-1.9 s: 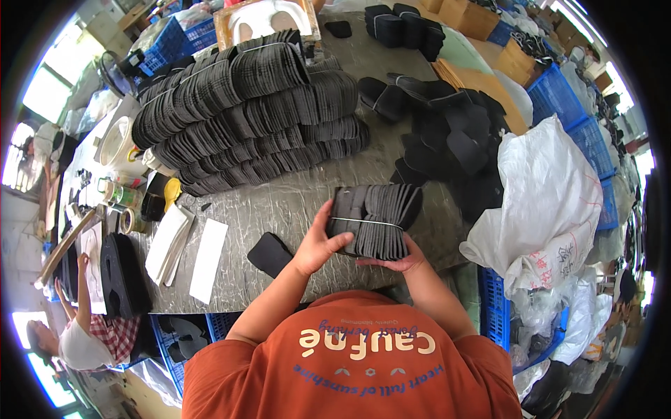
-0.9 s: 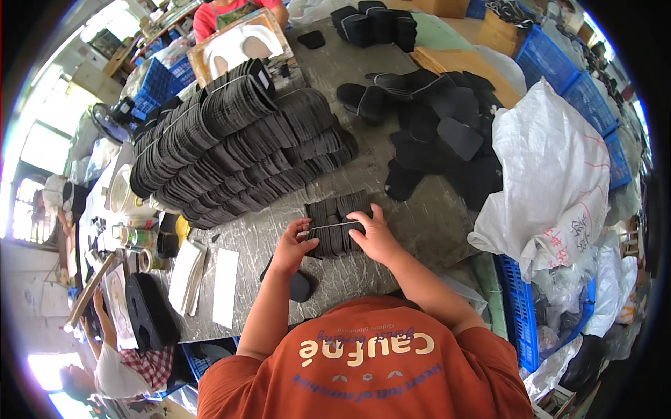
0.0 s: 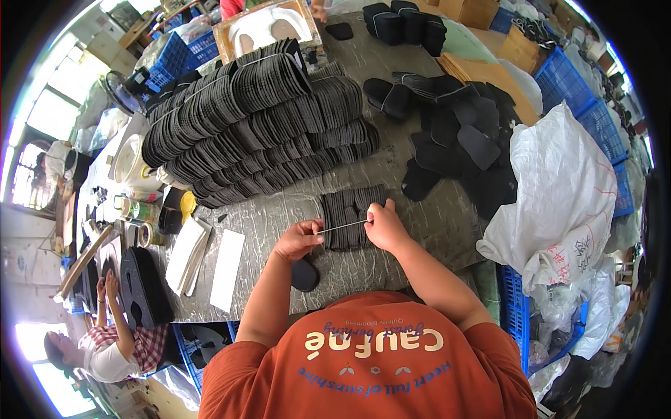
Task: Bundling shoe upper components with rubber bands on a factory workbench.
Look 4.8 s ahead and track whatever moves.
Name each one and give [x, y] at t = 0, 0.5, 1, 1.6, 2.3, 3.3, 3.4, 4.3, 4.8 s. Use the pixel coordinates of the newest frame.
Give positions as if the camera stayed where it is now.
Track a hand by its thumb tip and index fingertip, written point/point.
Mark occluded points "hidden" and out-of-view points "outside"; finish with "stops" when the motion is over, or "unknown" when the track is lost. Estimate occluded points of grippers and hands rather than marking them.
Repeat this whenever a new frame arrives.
large banded bundle of black shoe pieces: [352, 218] [350, 215] [353, 218] [345, 212] [327, 209] stops
single black shoe piece: hidden hidden hidden hidden [479, 140] [476, 184] [481, 203] [446, 307] [463, 295]
left hand: [319, 239]/[313, 236] [336, 227]/[319, 207] [335, 227]/[321, 202] [329, 229]/[315, 202] [390, 220]/[393, 196] [444, 181]/[443, 164] [456, 208]/[455, 203] [433, 302]/[438, 304] [411, 242]/[419, 232]
right hand: [366, 227]/[370, 217] [370, 233]/[383, 204] [375, 233]/[389, 234] [366, 235]/[378, 209] [438, 133]/[450, 118] [478, 184]/[488, 166] [488, 194]/[497, 178] [446, 338]/[464, 325] [464, 301]/[469, 296]

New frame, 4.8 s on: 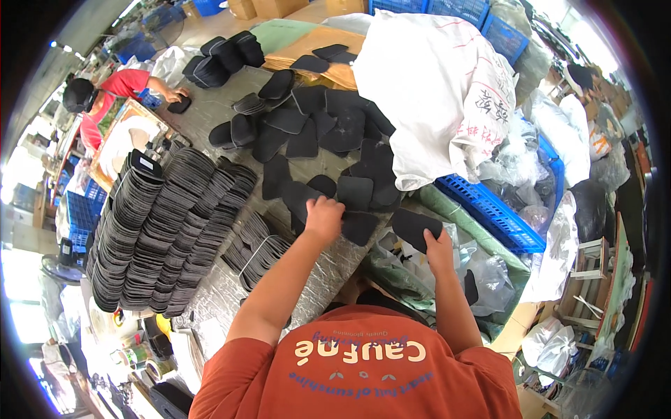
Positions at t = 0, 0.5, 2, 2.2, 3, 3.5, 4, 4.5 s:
smaller banded bundle of black shoe pieces: [233, 132] [233, 132] [395, 175] [477, 205] [328, 274] [349, 262] [334, 268] [339, 260]
single black shoe piece: [416, 228] [380, 225] hidden hidden hidden hidden hidden hidden
left hand: [338, 224]/[338, 212] [357, 221]/[353, 209] [370, 154]/[350, 113] [393, 267]/[396, 251] [316, 282]/[310, 274] [301, 252]/[305, 257] [321, 276]/[307, 249] [343, 287]/[323, 236]
right hand: [424, 232]/[426, 224] [382, 228]/[379, 216] [408, 176]/[417, 171] [475, 216]/[483, 208] [340, 290]/[340, 264] [365, 275]/[372, 248] [343, 283]/[342, 249] [340, 280]/[338, 236]

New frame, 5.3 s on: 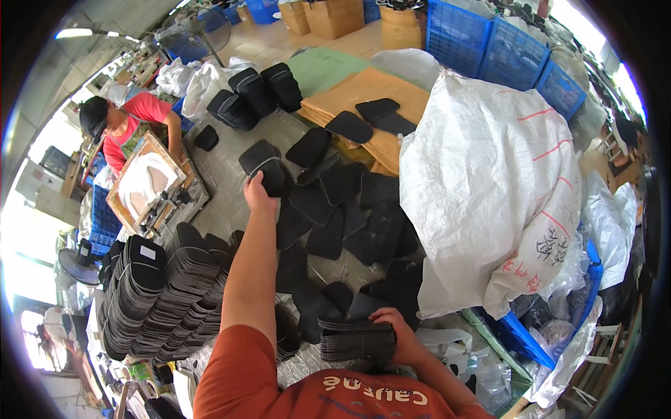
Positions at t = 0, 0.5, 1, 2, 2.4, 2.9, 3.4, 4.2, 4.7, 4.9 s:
smaller banded bundle of black shoe pieces: [356, 340] [346, 384] [295, 403] [310, 396] [296, 386] [300, 386] [293, 388] [312, 390] [326, 413] outside
thin banded stack of black shoe pieces: [265, 168] [317, 356] [286, 383] [299, 381] hidden hidden hidden hidden hidden hidden
left hand: [257, 175]/[262, 172] [317, 333]/[334, 333] [281, 384]/[277, 365] [241, 381]/[243, 386] [315, 406]/[292, 363] [317, 405]/[292, 361] [318, 397]/[284, 356] [275, 395]/[271, 367] [281, 396]/[284, 391] [263, 390]/[268, 397]
right hand: [369, 354]/[374, 322] [371, 390]/[352, 352] [318, 395]/[310, 375] [331, 397]/[326, 374] [322, 391]/[303, 372] [325, 388]/[304, 364] [315, 385]/[289, 360] [341, 380]/[320, 350] [336, 410]/[315, 378] outside/[293, 397]

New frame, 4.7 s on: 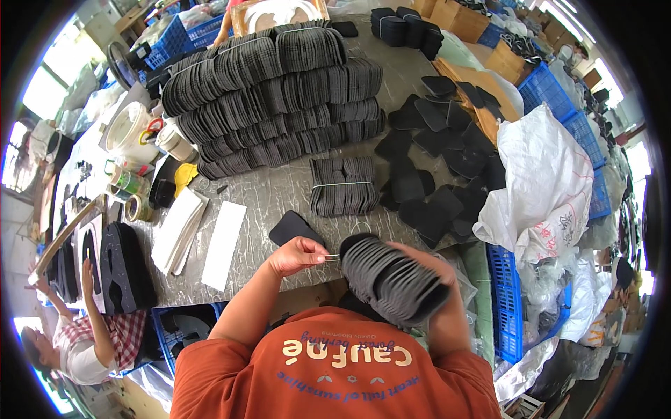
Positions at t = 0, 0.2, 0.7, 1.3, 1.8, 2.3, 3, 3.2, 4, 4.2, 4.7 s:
smaller banded bundle of black shoe pieces: [391, 279] [383, 280] [368, 227] [383, 236] [257, 192] [270, 180] stops
small loose stack of black shoe pieces: [439, 86] [439, 86] [439, 86] [439, 86] [439, 86] [439, 86] [424, 90] [416, 121] [462, 178] [477, 209] [517, 303]
left hand: [321, 258]/[325, 254] [319, 236]/[313, 249] [350, 311]/[378, 284] [338, 251]/[331, 223] [243, 206]/[260, 199] [216, 193]/[195, 182] [362, 157]/[367, 133] [406, 143]/[416, 113] [446, 196]/[451, 178] [464, 217]/[471, 210] [460, 267]/[465, 250]
right hand: [395, 282]/[385, 242] [401, 304]/[377, 241] [374, 259]/[391, 202] [394, 258]/[387, 220] [353, 224]/[364, 180] [447, 107]/[453, 106] [438, 97]/[443, 89] [424, 138]/[427, 124] [465, 188]/[475, 164] [472, 218]/[490, 197] [515, 317]/[534, 303]

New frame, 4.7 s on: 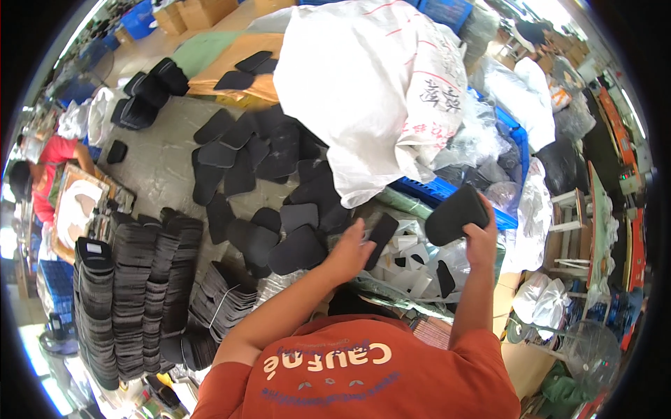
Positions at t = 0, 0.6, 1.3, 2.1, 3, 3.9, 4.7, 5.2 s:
large banded bundle of black shoe pieces: [222, 301] [222, 301] [222, 301] [222, 301] [222, 301] [223, 292] [333, 246] [325, 236]
small loose stack of black shoe pieces: [456, 215] [285, 261] [297, 266] [364, 250] [310, 349] [237, 360] stops
left hand: [369, 244]/[360, 223] [280, 283]/[270, 270] [293, 270]/[287, 251] [355, 238]/[357, 228] [297, 340]/[298, 330] [223, 306]/[198, 303] [320, 283]/[321, 276] [302, 253]/[287, 222]
right hand: [466, 230]/[475, 194] [313, 251]/[305, 231] [316, 238]/[310, 235] [486, 262]/[485, 257] [321, 347]/[308, 319] [239, 280]/[246, 259] [386, 201]/[350, 190] [385, 219]/[356, 198]

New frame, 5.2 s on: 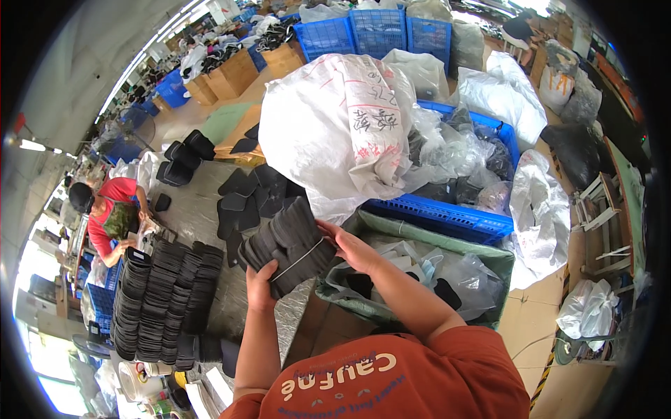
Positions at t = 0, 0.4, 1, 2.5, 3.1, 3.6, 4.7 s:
large banded bundle of black shoe pieces: [286, 248] [259, 261] [296, 250] [448, 263] [422, 253] [378, 261] [272, 338]
white woven sack with red writing: [338, 128] [338, 128] [338, 128] [337, 93] [262, 106] [272, 146] [258, 163]
left hand: [272, 263]/[266, 244] [256, 285]/[213, 262] [301, 278]/[261, 250] [267, 59]/[277, 61] [197, 70]/[207, 63] [264, 167]/[254, 161] [279, 362]/[296, 359]
right hand: [334, 231]/[320, 221] [389, 146]/[391, 134] [324, 266]/[319, 211] [476, 284]/[461, 268] [456, 271]/[440, 257] [416, 257]/[397, 254] [273, 307]/[287, 316]

